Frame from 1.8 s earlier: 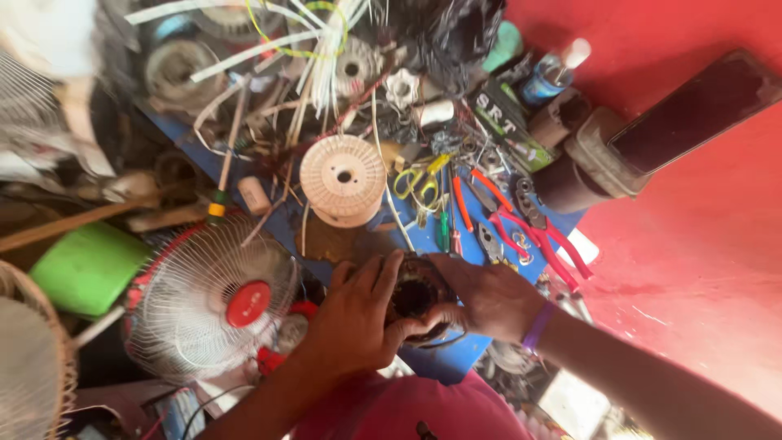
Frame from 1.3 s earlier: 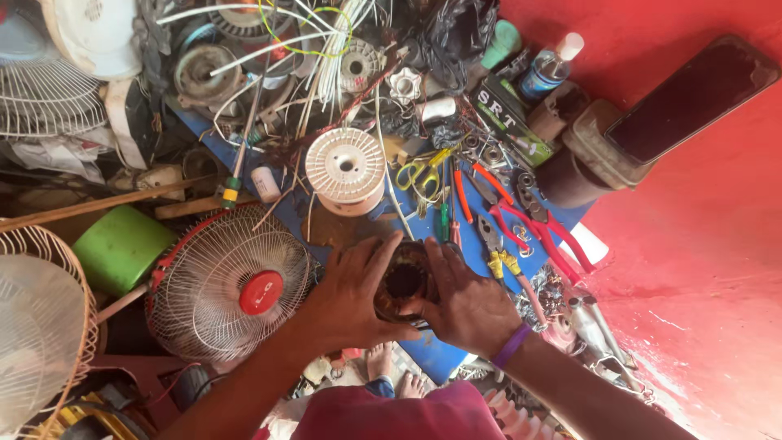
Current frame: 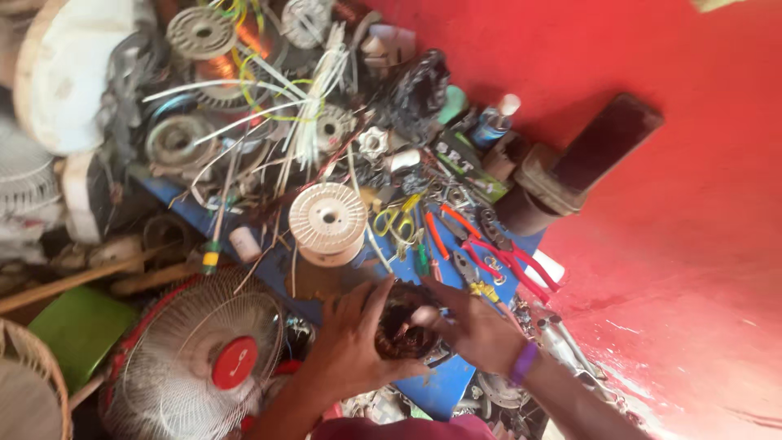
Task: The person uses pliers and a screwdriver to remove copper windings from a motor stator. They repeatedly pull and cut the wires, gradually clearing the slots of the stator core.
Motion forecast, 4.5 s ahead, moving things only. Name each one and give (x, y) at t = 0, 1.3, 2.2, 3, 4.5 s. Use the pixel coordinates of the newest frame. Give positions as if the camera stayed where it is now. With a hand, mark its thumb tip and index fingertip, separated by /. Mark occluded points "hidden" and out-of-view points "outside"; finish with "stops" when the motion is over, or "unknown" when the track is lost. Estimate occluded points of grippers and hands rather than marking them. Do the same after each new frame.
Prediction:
motor stator with copper windings: (407, 323) (409, 315) (413, 325) (398, 329) (431, 349)
pliers with yellow and pink handles: (478, 285) (478, 285) (478, 285) (501, 332) outside
left hand: (423, 373)/(386, 278) (421, 364)/(412, 341) (441, 374)/(402, 312) (428, 372)/(400, 338) (421, 278)/(406, 313)
right hand: (417, 316)/(423, 275) (468, 385)/(478, 352) (496, 371)/(501, 343) (522, 381)/(497, 374) (484, 436)/(476, 409)

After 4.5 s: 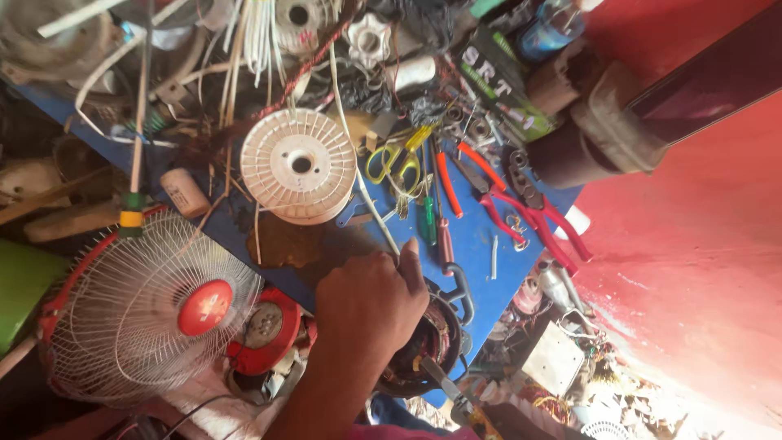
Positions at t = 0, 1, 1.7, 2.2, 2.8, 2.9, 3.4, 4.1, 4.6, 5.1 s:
motor stator with copper windings: (422, 342) (415, 328) (405, 309) (391, 315) (406, 311) (405, 303) (380, 322) (400, 345) (420, 357) (424, 341)
pliers with yellow and pink handles: (464, 409) (455, 396) (457, 388) (465, 373) (442, 367) (449, 359) (452, 375) (522, 419) (512, 416) (515, 392)
left hand: (412, 243)/(391, 286) (418, 233)/(385, 266) (419, 359)/(396, 322) (407, 374)/(397, 358) (379, 302)/(381, 252) (377, 303)/(381, 253) (312, 335)/(342, 304) (420, 387)/(407, 327) (419, 425)/(411, 360) (411, 344)/(449, 299)
right hand: (474, 392)/(468, 361) (469, 417)/(480, 383) (474, 405)/(471, 373) (459, 382)/(456, 355) (445, 376)/(440, 357) (455, 377)/(458, 349) (489, 378)/(495, 349) (501, 434)/(526, 402) (505, 438)/(511, 402) (517, 417)/(522, 382)

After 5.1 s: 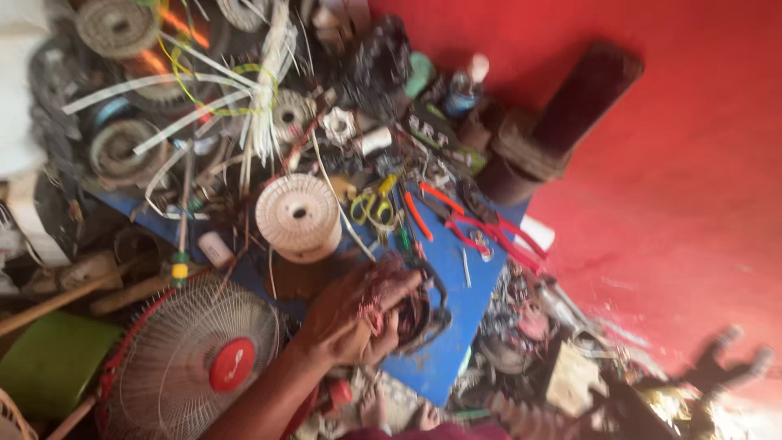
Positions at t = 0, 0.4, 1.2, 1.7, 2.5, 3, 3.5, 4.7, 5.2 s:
motor stator with copper windings: (398, 310) (402, 302) (397, 293) (390, 298) (399, 295) (397, 279) (402, 306) (389, 310) (400, 314)
pliers with yellow and pink handles: (502, 377) (505, 369) (456, 352) (459, 347) (484, 356) (502, 363) (484, 343) (479, 298) (456, 272)
left hand: (391, 318)/(408, 275) (419, 312)/(407, 262) (424, 307)/(417, 266) (372, 251)/(367, 272) (372, 260)/(375, 272) (378, 272)/(374, 274) (374, 273)/(375, 274) (368, 286)/(367, 270) (367, 304)/(360, 295)
right hand: (516, 411)/(513, 376) (516, 400)/(513, 362) (492, 401)/(474, 344) (499, 373)/(470, 354) (526, 369)/(493, 351) (538, 377)/(515, 359) (518, 343)/(486, 340) (498, 327)/(493, 309) (452, 235)/(451, 224)

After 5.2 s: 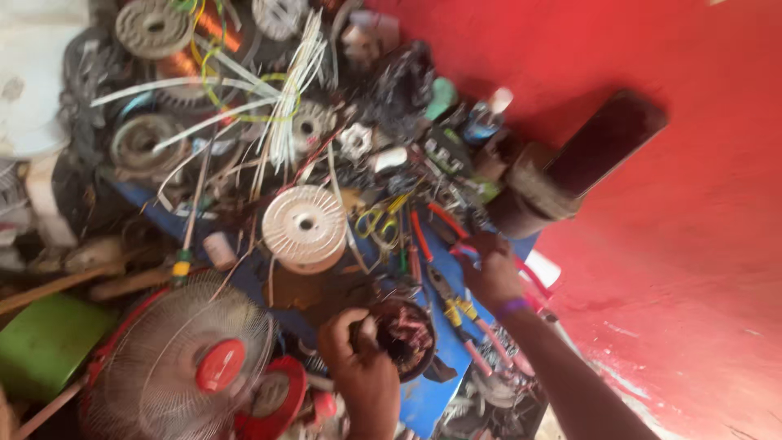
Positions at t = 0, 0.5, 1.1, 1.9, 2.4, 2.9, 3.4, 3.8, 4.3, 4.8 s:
motor stator with copper windings: (400, 339) (394, 335) (407, 336) (420, 336) (426, 333) (429, 331) (422, 331) (420, 330) (415, 323) (404, 319)
orange-handled wire cutters: (431, 226) (432, 221) (519, 381) (481, 379) (496, 357) (500, 350) (508, 357) (528, 414) (524, 396) (502, 407)
left hand: (367, 325)/(361, 315) (373, 345)/(356, 319) (434, 332)/(424, 313) (452, 332)/(442, 309) (454, 327)/(437, 314) (455, 325)/(438, 314) (455, 330)/(438, 313) (428, 339)/(411, 336) (426, 341)/(416, 342) (405, 324)/(395, 329)
right hand: (460, 259)/(460, 248) (441, 210)/(439, 203) (535, 405)/(530, 335) (471, 410)/(493, 358) (519, 421)/(515, 346) (546, 404)/(514, 335) (572, 394)/(541, 341) (525, 438)/(539, 377) (517, 427)/(527, 371) outside/(507, 376)

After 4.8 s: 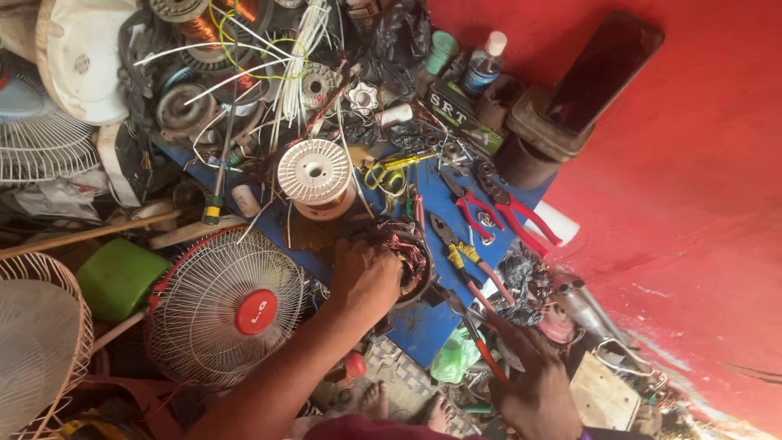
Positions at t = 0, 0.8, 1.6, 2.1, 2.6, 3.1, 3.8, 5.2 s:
motor stator with copper windings: (398, 263) (396, 255) (401, 253) (393, 255) (396, 264) (403, 268) (403, 264) (417, 280)
orange-handled wire cutters: (486, 340) (458, 300) (460, 288) (462, 311) (478, 266) (439, 228) (455, 230) (455, 230)
small green-handled screwdriver: (409, 205) (409, 205) (409, 205) (409, 205) (409, 205) hidden hidden (431, 215)
left hand: (399, 268)/(390, 272) (395, 283)/(397, 283) (399, 292)/(400, 285) (414, 278)/(394, 288) (404, 283)/(397, 285) (415, 285)/(407, 290) (406, 283)/(414, 279) (449, 311)/(432, 287)
right hand: (499, 381)/(495, 315) (485, 331)/(462, 283) (491, 316)/(467, 274) (494, 352)/(463, 290) (484, 293)/(484, 250) (433, 243)/(443, 208) (484, 283)/(492, 257) (421, 190)/(429, 189)

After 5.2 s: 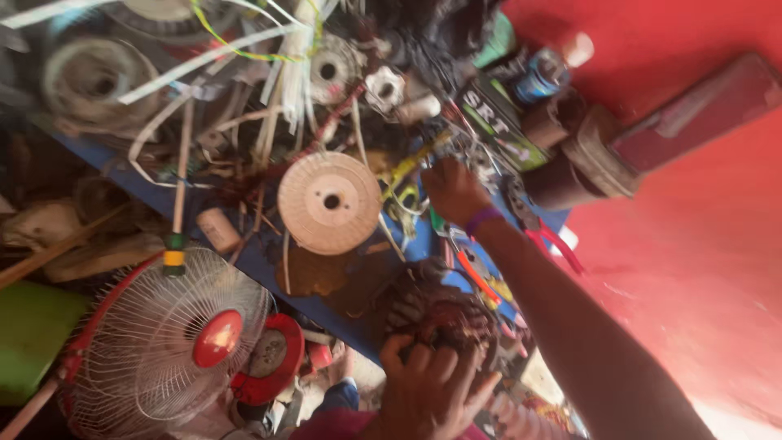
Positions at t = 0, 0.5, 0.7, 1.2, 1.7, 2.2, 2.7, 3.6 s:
motor stator with copper windings: (450, 332) (455, 326) (451, 324) (447, 319) (449, 322) (449, 318) (436, 309) (461, 325)
small green-handled screwdriver: (436, 218) (668, 391) (624, 392) (561, 357) (550, 344) (555, 351) (555, 322) (529, 346)
left hand: (494, 377)/(475, 349) (475, 392)/(458, 364) (461, 388)/(446, 362) (465, 375)/(458, 322) (465, 375)/(460, 346) (462, 371)/(461, 338) (462, 357)/(465, 327) (469, 373)/(457, 346)
right hand: (423, 181)/(430, 180) (581, 364)/(578, 362) (594, 395)/(580, 379) (603, 375)/(571, 360) (550, 336)/(548, 345) (581, 370)/(556, 357) (572, 317)/(570, 328) (531, 355)/(523, 345)

